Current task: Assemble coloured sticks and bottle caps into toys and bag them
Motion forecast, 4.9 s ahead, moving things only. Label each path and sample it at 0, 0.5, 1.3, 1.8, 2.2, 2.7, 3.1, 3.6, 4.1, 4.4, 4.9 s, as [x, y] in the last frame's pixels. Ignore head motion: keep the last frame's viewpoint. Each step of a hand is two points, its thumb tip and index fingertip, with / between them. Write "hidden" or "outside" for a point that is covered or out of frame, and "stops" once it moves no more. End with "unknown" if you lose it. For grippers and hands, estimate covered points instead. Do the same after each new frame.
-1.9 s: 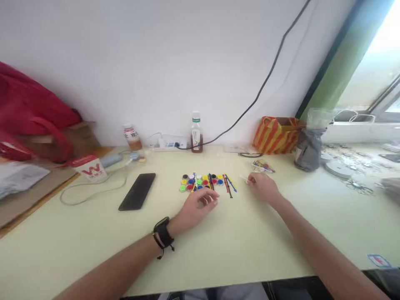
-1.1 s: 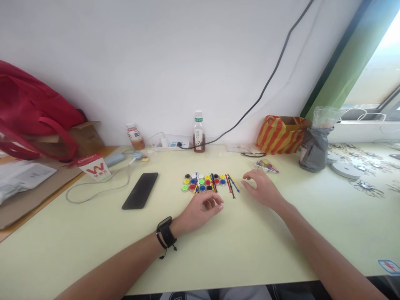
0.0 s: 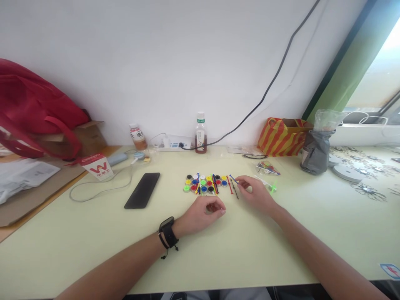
blue stick: [236, 182] [240, 189] [238, 187] [236, 204] [240, 222] [231, 197] [222, 193] [213, 198] [214, 199] [214, 200] [215, 202]
blue bottle cap: [224, 183] [224, 183] [224, 183] [228, 202] [223, 214] [217, 204] [218, 198] [218, 197] [219, 197] [219, 199] [219, 200]
left hand: [226, 212]/[224, 214] [226, 213]/[224, 215] [226, 212]/[225, 215] [225, 215]/[228, 201] [228, 221]/[225, 216] [226, 211]/[221, 203] [225, 209]/[221, 199] [224, 204]/[223, 196] [221, 201]/[225, 196] [220, 202]/[223, 197] [221, 203]/[222, 200]
right hand: [240, 186]/[236, 183] [239, 189]/[232, 188] [239, 188]/[230, 189] [243, 211]/[236, 214] [237, 222]/[235, 227] [229, 198]/[229, 202] [222, 195]/[220, 200] [224, 201]/[219, 192] [225, 200]/[218, 192] [225, 198]/[222, 191] [224, 195]/[221, 189]

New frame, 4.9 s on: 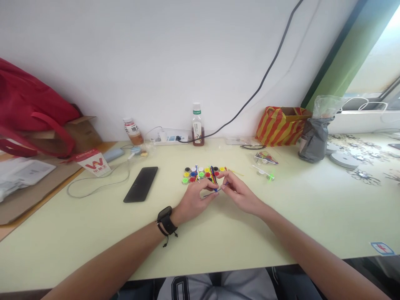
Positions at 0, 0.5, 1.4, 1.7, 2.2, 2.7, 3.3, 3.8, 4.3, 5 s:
blue stick: [212, 193] [227, 210] [223, 188] [219, 190] [220, 190] [220, 189] [218, 188] [218, 188] [219, 186] [254, 177]
blue bottle cap: [216, 191] [222, 204] [221, 186] [217, 188] [218, 185] [217, 184] [217, 185] [217, 186] [218, 187] [252, 177]
left hand: [218, 194]/[220, 191] [222, 198]/[225, 196] [214, 185]/[213, 177] [221, 194]/[221, 186] [218, 189]/[216, 184] [218, 188]/[215, 184] [217, 187]/[215, 182] [218, 188]/[216, 184] [219, 189]/[216, 183] [221, 195]/[221, 193]
right hand: [222, 186]/[218, 180] [223, 181]/[219, 178] [222, 185]/[225, 186] [220, 187]/[220, 188] [225, 180]/[222, 178] [222, 181]/[226, 192] [223, 184]/[218, 178] [220, 185]/[223, 190] [219, 188]/[219, 188] [263, 173]/[262, 169]

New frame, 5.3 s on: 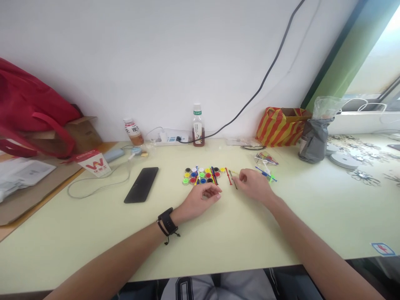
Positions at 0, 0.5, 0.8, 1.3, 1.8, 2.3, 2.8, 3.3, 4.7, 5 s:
yellow stick: [235, 172] [235, 172] [235, 172] [235, 174] [236, 175] [236, 175] [235, 180] [235, 179] [231, 180] [230, 181]
yellow bottle cap: [223, 170] [223, 170] [223, 170] [223, 170] [223, 170] [223, 170] [227, 183] stops
left hand: [222, 196]/[222, 195] [222, 197]/[222, 199] [222, 197]/[222, 199] [223, 198]/[223, 200] [224, 198]/[223, 201] [223, 198]/[223, 200] [222, 204]/[225, 185] [225, 210]/[232, 194] [224, 207]/[229, 197] [223, 203]/[224, 204]
right hand: [237, 178]/[243, 182] [238, 176]/[237, 177] [237, 177]/[234, 176] [233, 179]/[229, 181] [233, 179]/[229, 180] [233, 176]/[233, 182] [230, 176]/[237, 188] [229, 178]/[227, 181] [228, 182]/[226, 183] [229, 183]/[227, 185]

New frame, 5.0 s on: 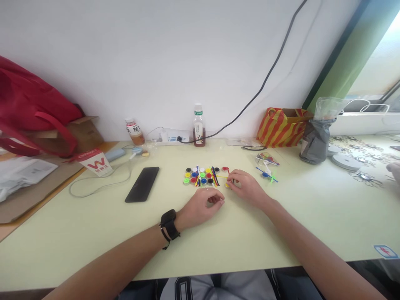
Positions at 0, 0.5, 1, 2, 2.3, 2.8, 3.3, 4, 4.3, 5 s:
yellow stick: [231, 181] [219, 180] [214, 181] [214, 190] [213, 190] [215, 193] [220, 198] [221, 189] stops
yellow bottle cap: [227, 183] [220, 183] [217, 186] [218, 189] [217, 188] [218, 191] [222, 191] [219, 186] stops
left hand: [223, 203]/[224, 204] [222, 192]/[221, 184] [218, 186]/[219, 183] [221, 193]/[222, 190] [220, 193]/[222, 188] [219, 194]/[219, 192] [222, 195]/[222, 192] [220, 189]/[216, 183] stops
right hand: [229, 183]/[228, 185] [225, 185]/[222, 186] [225, 184]/[222, 181] [221, 190]/[221, 191] [224, 184]/[222, 184] [224, 185]/[222, 184] [225, 181]/[222, 179] [227, 179]/[237, 194] [222, 187]/[222, 184] [226, 178]/[234, 190]

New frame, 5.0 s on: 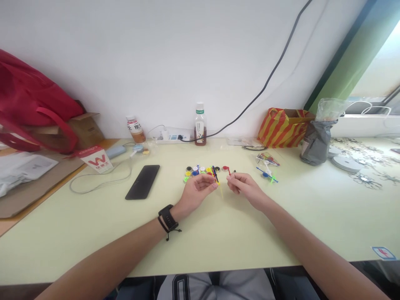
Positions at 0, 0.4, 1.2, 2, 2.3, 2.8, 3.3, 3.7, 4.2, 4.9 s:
yellow stick: [220, 188] [220, 185] [219, 186] [220, 187] [221, 183] [216, 181] [219, 190] [219, 184] [220, 184] [256, 157]
yellow bottle cap: [219, 184] [219, 185] [219, 185] [219, 186] [219, 185] [216, 185] [218, 186] [218, 184] [219, 185] [256, 159]
right hand: [227, 178]/[234, 190] [221, 188]/[218, 182] [223, 186]/[223, 181] [223, 186]/[225, 185] [222, 189]/[220, 179] [229, 181]/[238, 200] [221, 189]/[215, 179] [224, 181]/[229, 196] [220, 187]/[222, 190] [255, 160]/[257, 161]

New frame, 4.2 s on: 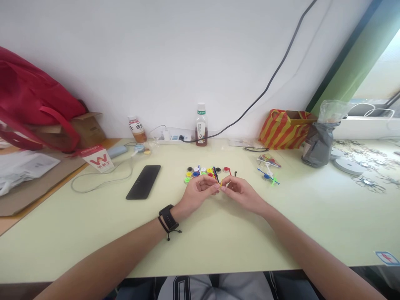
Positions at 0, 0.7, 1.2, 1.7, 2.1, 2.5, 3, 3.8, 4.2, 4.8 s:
yellow stick: [221, 185] [258, 158] [266, 154] hidden hidden hidden hidden hidden [255, 175] [255, 175]
yellow bottle cap: [220, 186] [257, 159] [262, 157] hidden hidden hidden hidden hidden [254, 179] [254, 179]
black stick: [236, 174] [236, 174] [236, 174] [236, 174] [234, 182] [234, 186] [233, 185] [227, 173] stops
left hand: [220, 187]/[217, 185] [220, 187]/[220, 189] [222, 189]/[221, 192] [224, 190]/[221, 193] stops
right hand: [221, 188]/[222, 191] [257, 161]/[259, 162] [266, 157]/[265, 156] [255, 179]/[254, 182] [241, 181]/[235, 180] [242, 179]/[238, 182] [242, 183]/[238, 185] [241, 179]/[231, 179] [237, 180]/[227, 179] [232, 180]/[227, 184]

